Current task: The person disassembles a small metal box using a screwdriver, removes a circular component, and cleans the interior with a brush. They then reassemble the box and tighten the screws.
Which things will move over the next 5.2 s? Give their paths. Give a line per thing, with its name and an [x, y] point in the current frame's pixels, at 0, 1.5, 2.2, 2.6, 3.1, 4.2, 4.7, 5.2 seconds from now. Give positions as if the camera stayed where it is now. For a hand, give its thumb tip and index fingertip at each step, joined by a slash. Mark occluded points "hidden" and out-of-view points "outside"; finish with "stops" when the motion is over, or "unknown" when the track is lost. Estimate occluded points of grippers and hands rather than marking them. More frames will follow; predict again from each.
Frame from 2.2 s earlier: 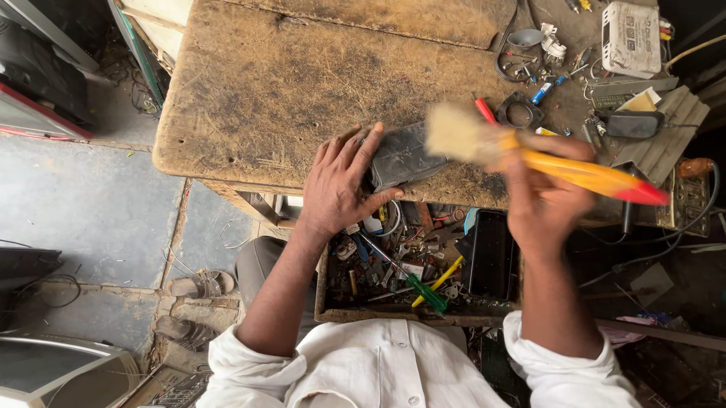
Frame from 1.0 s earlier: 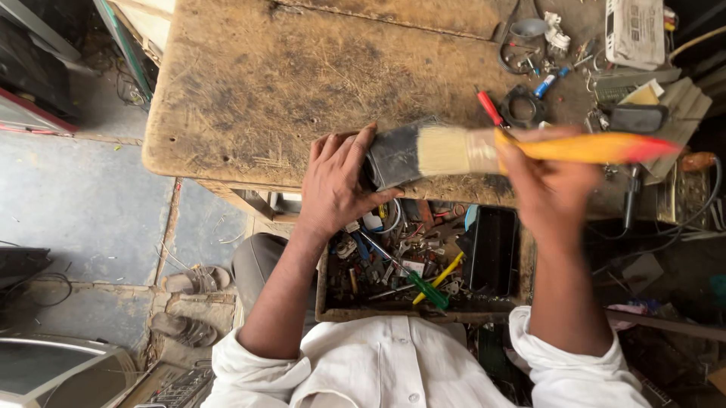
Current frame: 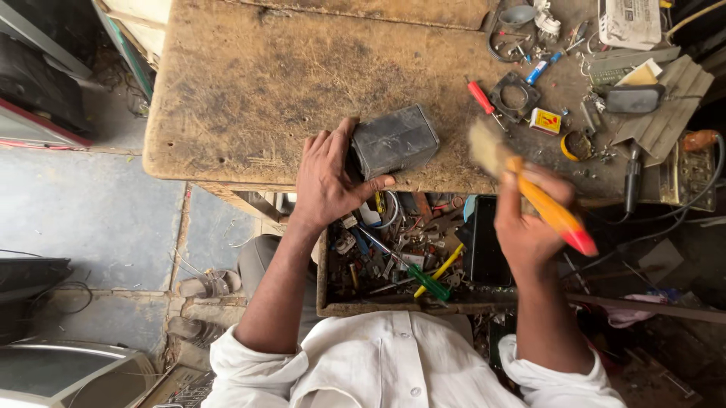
dark grey rectangular box: [395, 142] [391, 153] [397, 136] [398, 135] [397, 134] [397, 129] stops
yellow-handled paintbrush: [528, 187] [453, 90] stops
small red screwdriver: [484, 103] [484, 103] [484, 103] [483, 93] [486, 87] [472, 146] [473, 145] [464, 165]
thin grey cover sheet with holes: hidden [396, 152] [401, 130] stops
left hand: [393, 185]/[349, 114] [396, 183]/[379, 113] [399, 181]/[369, 112] [399, 179]/[371, 115] [400, 181]/[370, 111] [403, 182]/[376, 91] stops
right hand: [506, 174]/[524, 174] [402, 184]/[419, 117] [483, 95]/[497, 85] [488, 89]/[499, 89] [493, 100]/[502, 73] [461, 159]/[492, 128] [460, 158]/[488, 140] [457, 173]/[479, 164]

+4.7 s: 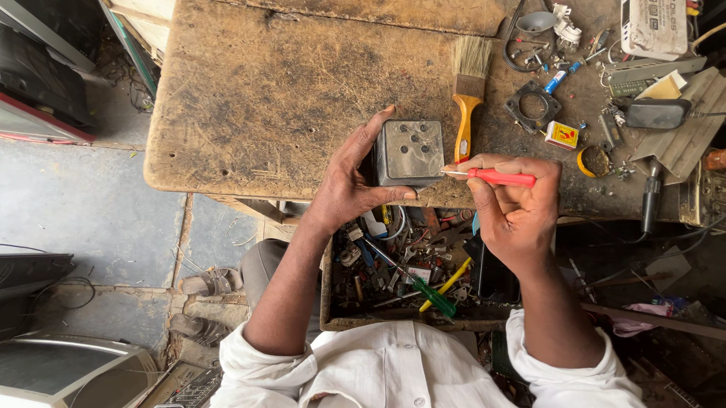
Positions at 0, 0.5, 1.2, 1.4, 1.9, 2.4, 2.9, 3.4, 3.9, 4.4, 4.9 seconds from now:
dark grey rectangular box: [411, 152] [410, 151] [428, 160] [428, 160] [428, 160] [428, 160] [434, 155] [423, 153] [414, 159] stops
small red screwdriver: [491, 176] [479, 190] [487, 187] [490, 189] [494, 183] [488, 209] [460, 211] [460, 213] [453, 211] [437, 208] [438, 212]
thin grey cover sheet with holes: [414, 148] [413, 147] [410, 144] [417, 145] [421, 140] [422, 135] [416, 132] [400, 138] [388, 132] [378, 125] [388, 125]
left hand: [412, 202]/[388, 109] [412, 201]/[387, 108] [429, 185]/[410, 138] [438, 181]/[423, 145] [446, 175]/[434, 152] [431, 164]/[423, 150] [415, 153]/[404, 150] [392, 138]/[387, 154] [367, 126]/[366, 143] [347, 116]/[349, 123] [373, 127]/[371, 125]
right hand: [474, 181]/[505, 165] [469, 192]/[493, 184] [466, 180]/[493, 174] [468, 180]/[494, 175] [469, 175]/[496, 167] [463, 177]/[466, 171] [434, 180]/[437, 166] [426, 181]/[432, 170] [424, 182]/[431, 166] [410, 185]/[413, 153] [419, 186]/[415, 151]

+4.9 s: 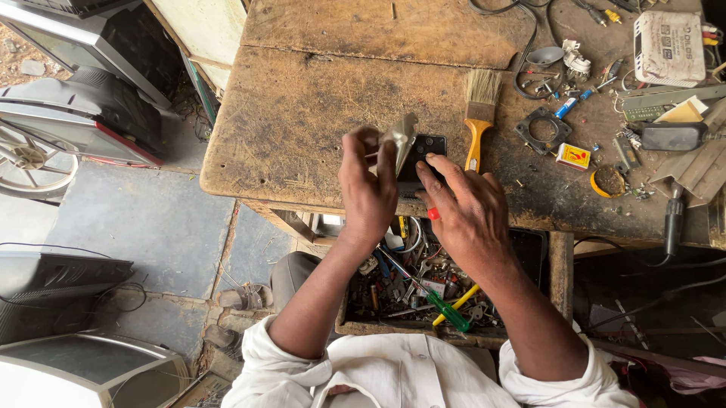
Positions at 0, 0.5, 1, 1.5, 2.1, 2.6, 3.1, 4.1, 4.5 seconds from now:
dark grey rectangular box: [416, 165] [422, 157] [416, 164] [414, 164] [399, 165] [405, 169] [412, 164] [416, 161] [417, 160]
small red screwdriver: [433, 213] [434, 214] [436, 217] [438, 215] [444, 207] [447, 208] [505, 152] [469, 160] [466, 161]
thin grey cover sheet with holes: [397, 141] [405, 139] [403, 124] [313, 71] [274, 166] stops
left hand: [385, 144]/[384, 142] [414, 167]/[385, 132] [390, 144]/[384, 144] [306, 87]/[305, 71] [301, 183]/[281, 156] [335, 219]/[281, 161] [428, 216]/[389, 120] [427, 212]/[397, 131] [427, 212]/[398, 131]
right hand: [427, 197]/[422, 164] [431, 200]/[426, 170] [424, 197]/[423, 166] [423, 194]/[424, 166] [425, 189]/[425, 162] [428, 195]/[425, 160] [493, 155]/[526, 116] [459, 165]/[475, 125] [453, 168]/[467, 122]

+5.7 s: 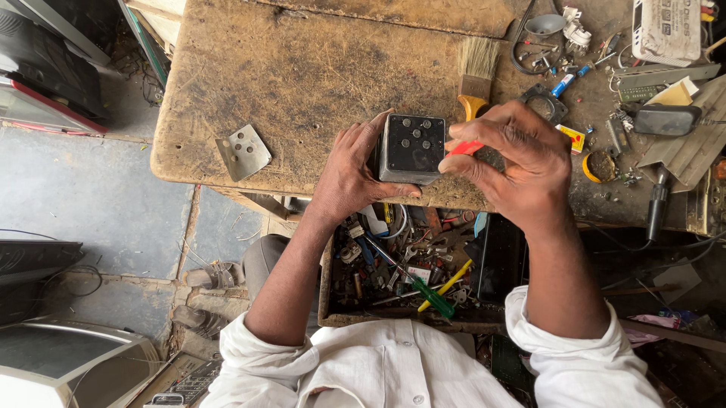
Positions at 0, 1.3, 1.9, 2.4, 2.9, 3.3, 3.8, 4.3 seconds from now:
small red screwdriver: [465, 148] [468, 150] [471, 136] [473, 139] [475, 139] [490, 132] [460, 170] [526, 153]
right hand: [441, 167]/[459, 126] [470, 142]/[477, 122] [468, 147]/[482, 104] [469, 147]/[483, 105] [470, 140]/[486, 103] [490, 138]/[511, 99] [444, 166]/[446, 161] [512, 156]/[516, 147]

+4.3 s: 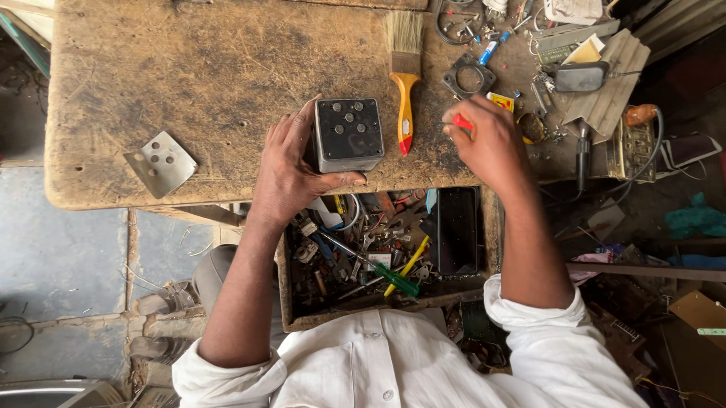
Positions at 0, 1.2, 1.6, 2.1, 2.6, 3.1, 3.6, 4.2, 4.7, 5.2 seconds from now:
small red screwdriver: [462, 122] [401, 68] [401, 68] [395, 63] [391, 60] [392, 64] [391, 72] [394, 63] [395, 61] [401, 62]
right hand: [449, 126]/[451, 118] [394, 81]/[410, 24] [394, 80]/[411, 24] [381, 67]/[390, 21] [393, 65]/[392, 23] [388, 52]/[382, 30] [389, 61]/[389, 37] [396, 63]/[393, 25] [393, 71]/[399, 22] [400, 68]/[411, 26]

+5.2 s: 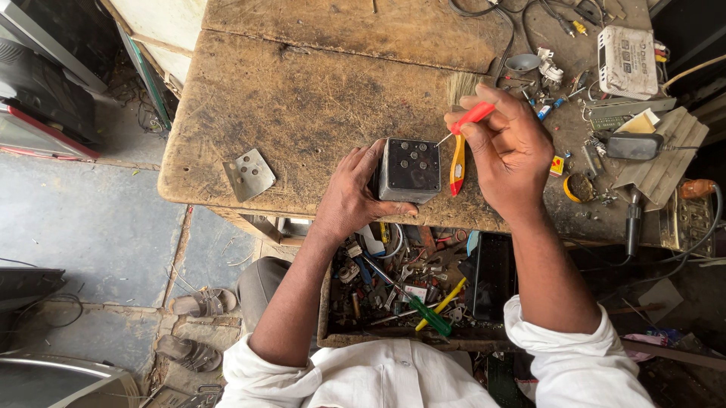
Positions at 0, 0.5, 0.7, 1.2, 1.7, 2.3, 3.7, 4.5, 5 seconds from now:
small red screwdriver: [467, 120] [460, 146] [456, 145] [509, 164] [544, 153] [430, 162] [419, 163] [406, 159] [418, 162]
right hand: [465, 125]/[481, 92] [432, 150]/[448, 144] [431, 147]/[445, 142] [501, 169]/[503, 160] [532, 149]/[535, 132] [422, 172]/[437, 132] [402, 172]/[418, 135] [406, 168]/[407, 131] [414, 159]/[409, 132]

